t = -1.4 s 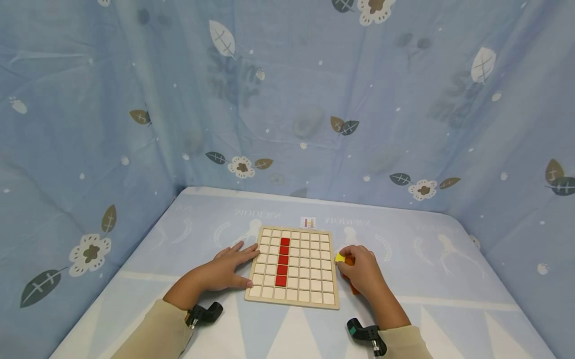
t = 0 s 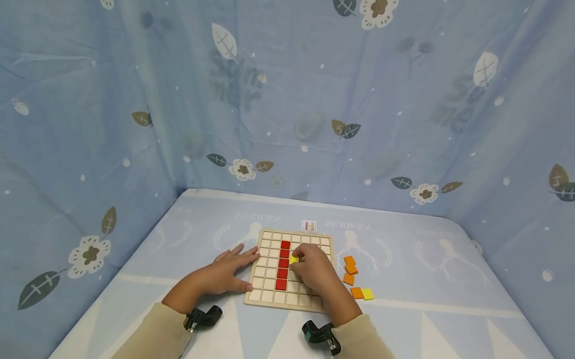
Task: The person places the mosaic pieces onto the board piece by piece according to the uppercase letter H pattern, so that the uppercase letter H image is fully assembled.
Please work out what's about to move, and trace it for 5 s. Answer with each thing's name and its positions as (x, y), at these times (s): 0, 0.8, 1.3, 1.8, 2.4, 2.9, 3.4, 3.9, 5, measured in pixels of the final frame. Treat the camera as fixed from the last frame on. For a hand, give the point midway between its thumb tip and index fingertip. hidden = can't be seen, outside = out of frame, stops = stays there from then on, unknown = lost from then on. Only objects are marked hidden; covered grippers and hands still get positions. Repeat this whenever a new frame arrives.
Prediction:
right hand: (289, 261) (289, 265) (289, 265) (289, 265) (290, 262) (314, 258) (346, 276) (357, 292) (363, 297)

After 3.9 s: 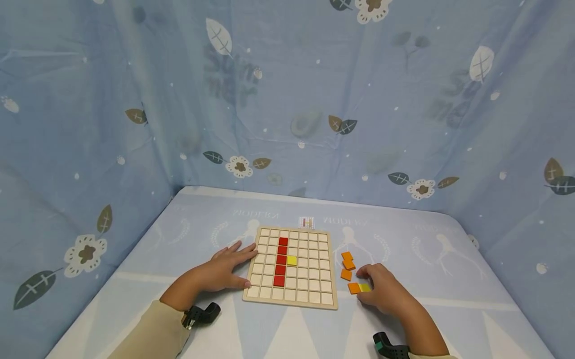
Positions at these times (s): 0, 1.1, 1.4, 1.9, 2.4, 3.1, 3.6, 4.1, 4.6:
yellow square tile: (365, 288) (366, 288) (365, 287) (362, 282) (337, 266) (303, 259) stops
right hand: (355, 288) (361, 293) (359, 291) (356, 286) (331, 269) (297, 261) (295, 262) stops

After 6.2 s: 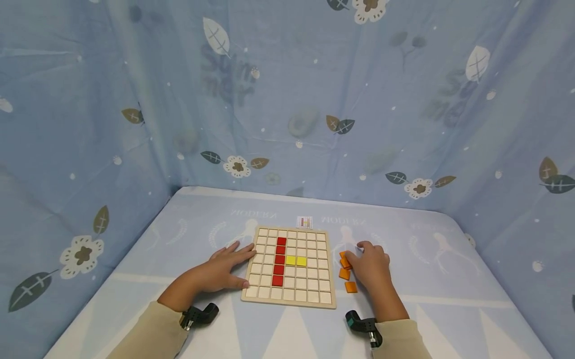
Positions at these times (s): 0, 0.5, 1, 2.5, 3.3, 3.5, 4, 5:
orange square tile: (343, 254) (344, 254) (347, 255) (334, 249) (312, 242) stops
right hand: (351, 250) (349, 252) (351, 256) (326, 249) (303, 242) (303, 241) (304, 241) (330, 243)

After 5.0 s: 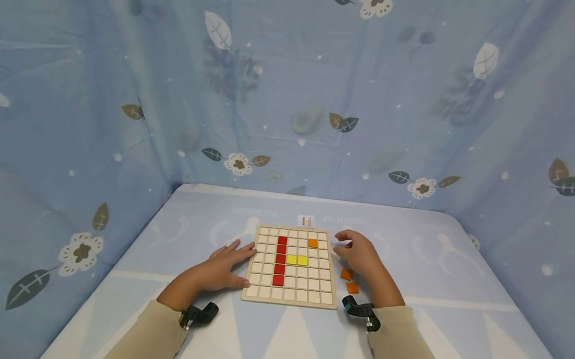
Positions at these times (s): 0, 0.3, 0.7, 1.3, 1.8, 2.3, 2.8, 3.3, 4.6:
orange square tile: (349, 259) (349, 259) (349, 255) (349, 256) (348, 254) (327, 248) (313, 250) stops
right hand: (332, 243) (346, 252) (345, 256) (345, 258) (345, 256) (323, 249) (308, 251) (309, 251) (341, 252)

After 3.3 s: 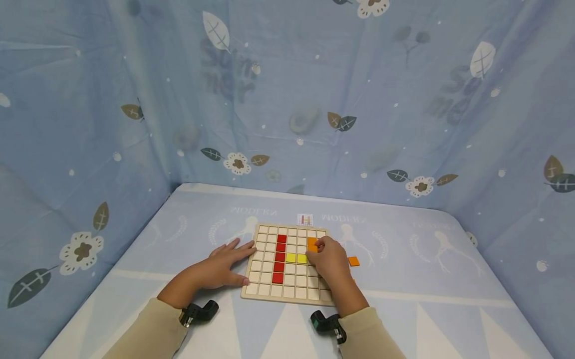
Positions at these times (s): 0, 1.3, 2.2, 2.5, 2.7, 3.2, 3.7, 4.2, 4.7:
orange square tile: (353, 261) hidden (354, 260) (353, 261) (354, 260) (353, 259) (325, 251) (312, 255) (313, 256)
right hand: (308, 250) (340, 250) (350, 263) (350, 262) (350, 263) (349, 261) (320, 253) (308, 256) (309, 258)

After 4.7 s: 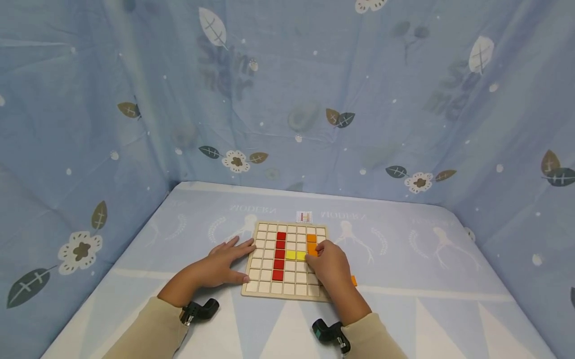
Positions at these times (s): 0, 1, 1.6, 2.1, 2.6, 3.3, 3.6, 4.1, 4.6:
orange square tile: hidden hidden (346, 268) (346, 269) (346, 268) (340, 263) (322, 258) (312, 263) (312, 266)
right hand: (308, 255) (332, 253) (341, 269) (344, 272) (345, 272) (337, 266) (320, 262) (309, 265) (310, 268)

